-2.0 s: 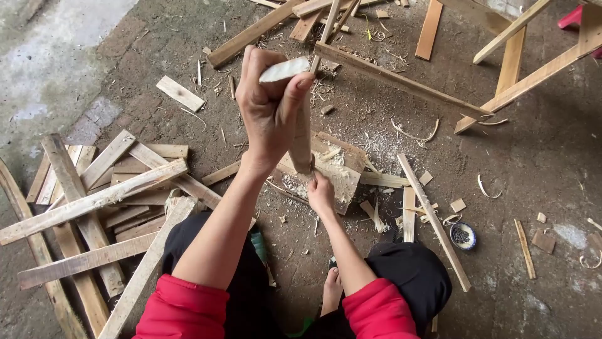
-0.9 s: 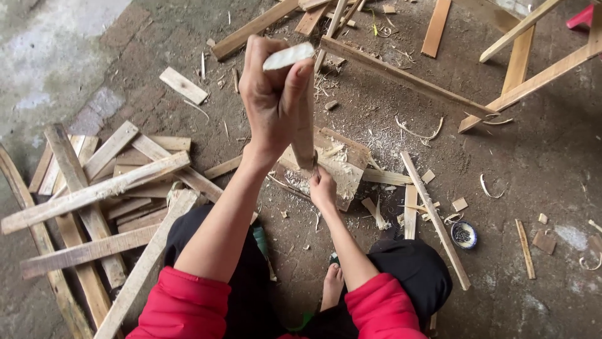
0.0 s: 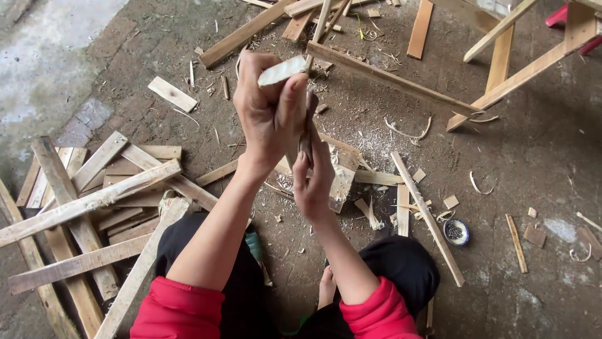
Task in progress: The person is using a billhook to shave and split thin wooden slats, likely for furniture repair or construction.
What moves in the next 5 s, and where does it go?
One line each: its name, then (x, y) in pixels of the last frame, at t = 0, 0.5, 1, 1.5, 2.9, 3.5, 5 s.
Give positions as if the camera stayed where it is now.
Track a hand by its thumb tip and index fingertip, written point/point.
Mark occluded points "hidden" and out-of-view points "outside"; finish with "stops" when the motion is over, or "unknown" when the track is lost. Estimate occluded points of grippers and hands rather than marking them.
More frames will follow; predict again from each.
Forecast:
pale shaved wooden slat: (296, 127) (301, 134) (297, 135) (298, 133) (290, 92) (260, 113) (238, 116)
small rusty knife: (307, 137) (311, 139) (309, 139) (308, 124) (299, 150) (337, 163) (270, 131)
left hand: (303, 74)/(286, 75) (312, 81)/(296, 82) (304, 76)/(291, 77) (295, 75)/(286, 72) (304, 76)/(301, 66) (210, 59)/(212, 52) (176, 76)/(205, 73)
right hand: (304, 151)/(309, 125) (307, 155)/(317, 123) (305, 151)/(312, 120) (306, 141)/(307, 107) (294, 154)/(299, 130) (332, 175)/(335, 166) (274, 156)/(272, 142)

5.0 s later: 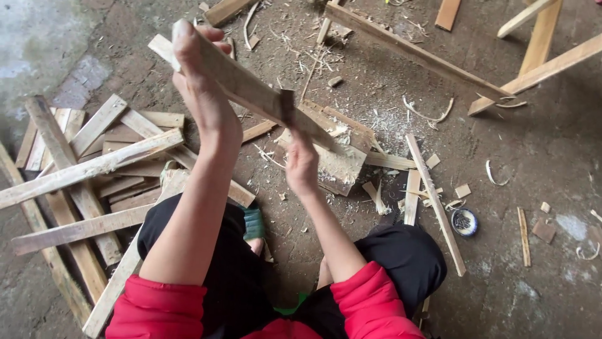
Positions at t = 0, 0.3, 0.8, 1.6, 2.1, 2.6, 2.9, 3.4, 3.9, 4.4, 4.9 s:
pale shaved wooden slat: (259, 97) (265, 99) (273, 99) (302, 103) (332, 83) (345, 64) (336, 106) (339, 99) (331, 107) (317, 87) (309, 85)
small rusty knife: (289, 111) (329, 135) (338, 143) (316, 99) (340, 98) (344, 100) (329, 140) (335, 130) (319, 95) (320, 91) (314, 96)
left hand: (191, 45)/(224, 42) (197, 46)/(231, 44) (211, 48)/(247, 37) (296, 67)/(324, 41) (347, 70)/(357, 48) (351, 56)/(360, 25) (348, 44)/outside (339, 40)/(352, 12) (311, 40)/(332, 26) (312, 35)/(337, 24) (302, 37)/(326, 26)
right hand: (290, 138)/(290, 124) (325, 157)/(318, 151) (332, 164)/(335, 146) (311, 136)/(313, 102) (331, 133)/(336, 97) (335, 109)/(346, 76) (323, 161)/(327, 141) (326, 153)/(329, 132) (315, 116)/(319, 82) (312, 123)/(316, 89) (304, 121)/(307, 80)

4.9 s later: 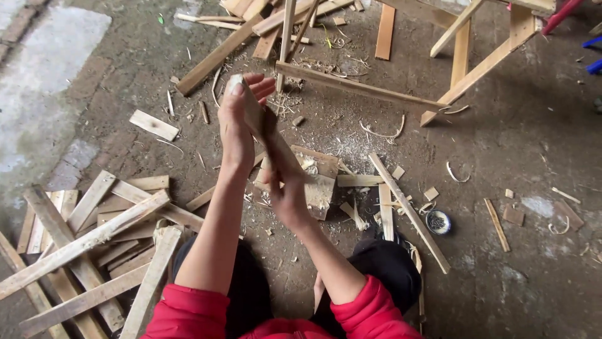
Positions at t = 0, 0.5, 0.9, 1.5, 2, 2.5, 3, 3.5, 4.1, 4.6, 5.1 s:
pale shaved wooden slat: (259, 122) (269, 135) (268, 128) (250, 118) (271, 112) (313, 101) (338, 100) (289, 142) (292, 142) (292, 140) (302, 143)
small rusty knife: (269, 130) (307, 166) (294, 141) (261, 107) (279, 100) (299, 61) (333, 63) (321, 102) (309, 145) (305, 131) (310, 119)
left hand: (241, 88)/(264, 74) (235, 93)/(264, 80) (246, 91)/(270, 94) (224, 94)/(251, 91) (254, 91)/(267, 83) (356, 210)/(365, 202) (394, 275)/(410, 278) (321, 108)/(318, 103) (267, 72)/(271, 88) (278, 70)/(281, 79) (298, 84)/(299, 93)
right hand: (266, 152)/(259, 118) (300, 180)/(300, 172) (289, 159)/(289, 138) (269, 127)/(263, 106) (266, 126)/(267, 115) (307, 60)/(312, 65) (342, 63)/(337, 69) (283, 149)/(287, 147) (307, 159)/(306, 139) (306, 150)/(309, 127) (305, 150)/(309, 127)

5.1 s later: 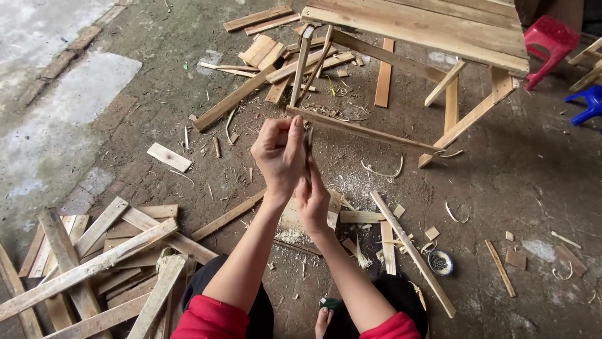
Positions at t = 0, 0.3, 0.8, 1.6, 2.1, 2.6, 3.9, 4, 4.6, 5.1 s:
pale shaved wooden slat: (303, 169) (300, 174) (302, 162) (295, 146) (292, 146) (292, 146) (292, 149) (294, 171) (287, 166) (286, 167)
small rusty knife: (309, 151) (306, 178) (313, 183) (315, 139) (315, 136) (312, 145) (310, 158) (312, 191) (315, 195) (299, 183)
left hand: (300, 120)/(301, 127) (292, 122)/(295, 128) (322, 133)/(303, 125) (310, 127)/(304, 123) (310, 129)/(302, 123) (310, 129)/(302, 124) (313, 135)/(291, 123) (301, 132)/(274, 115) (286, 120)/(271, 116) (280, 119)/(286, 122)
right hand: (303, 178)/(307, 158) (301, 185)/(306, 167) (307, 187)/(309, 173) (305, 168)/(311, 145) (308, 169)/(316, 136) (304, 164)/(308, 132) (303, 179)/(308, 155) (304, 198)/(309, 178) (308, 207)/(309, 192) (292, 191)/(294, 171)

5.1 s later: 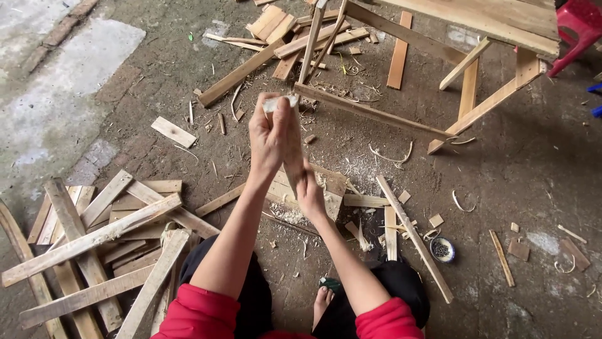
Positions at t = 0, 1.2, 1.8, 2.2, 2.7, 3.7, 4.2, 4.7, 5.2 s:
pale shaved wooden slat: (293, 151) (289, 145) (279, 137) (290, 143) (289, 140) (286, 146) (301, 128) (302, 138) (220, 133)
small rusty knife: (305, 168) (300, 150) (293, 149) (308, 120) (310, 168) (307, 171) (346, 146) (357, 157) (362, 154)
left hand: (289, 100)/(295, 103) (289, 101)/(288, 78) (262, 103)/(277, 84) (282, 105)/(286, 81) (284, 102)/(278, 82) (286, 99)/(267, 93) (324, 129)/(305, 110) (326, 134)/(310, 135) (184, 100)/(172, 85)
right hand: (297, 175)/(300, 155) (289, 160)/(300, 134) (285, 168)/(293, 141) (307, 143)/(314, 106) (306, 169)/(308, 152) (299, 176)/(306, 159) (343, 151)/(347, 130) (352, 168)/(356, 144) (356, 167)/(358, 144)

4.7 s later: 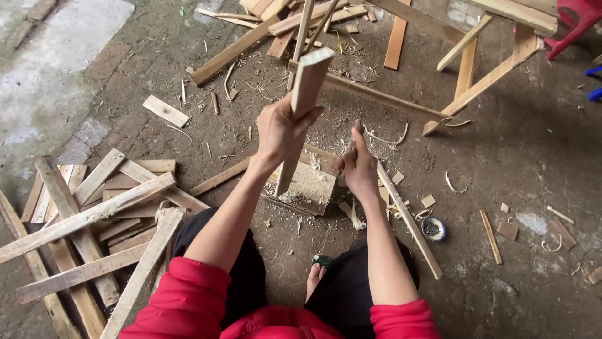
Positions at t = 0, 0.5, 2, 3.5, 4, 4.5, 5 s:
pale shaved wooden slat: (299, 118) (214, 108) (261, 166) stops
small rusty knife: (356, 139) (361, 135) (350, 155) (439, 189) (438, 273) (429, 329) (429, 306)
rough pale wooden slat: (87, 217) (87, 217) (87, 217) (123, 140) (282, 110) (318, 123) (321, 129)
dark curved billhook: hidden hidden hidden hidden hidden (364, 319) (362, 273)
left hand: (324, 113)/(308, 114) (175, 73)/(163, 57) (193, 229)/(194, 230) (139, 133)/(121, 132) (276, 101)/(258, 88) (295, 108)/(279, 86) (301, 120)/(285, 95)
right hand: (350, 150)/(355, 126) (354, 149)/(357, 125) (344, 170)/(341, 155) (429, 203)/(431, 184) (438, 274)/(437, 265) (435, 328)/(453, 323) (357, 303)/(366, 301)

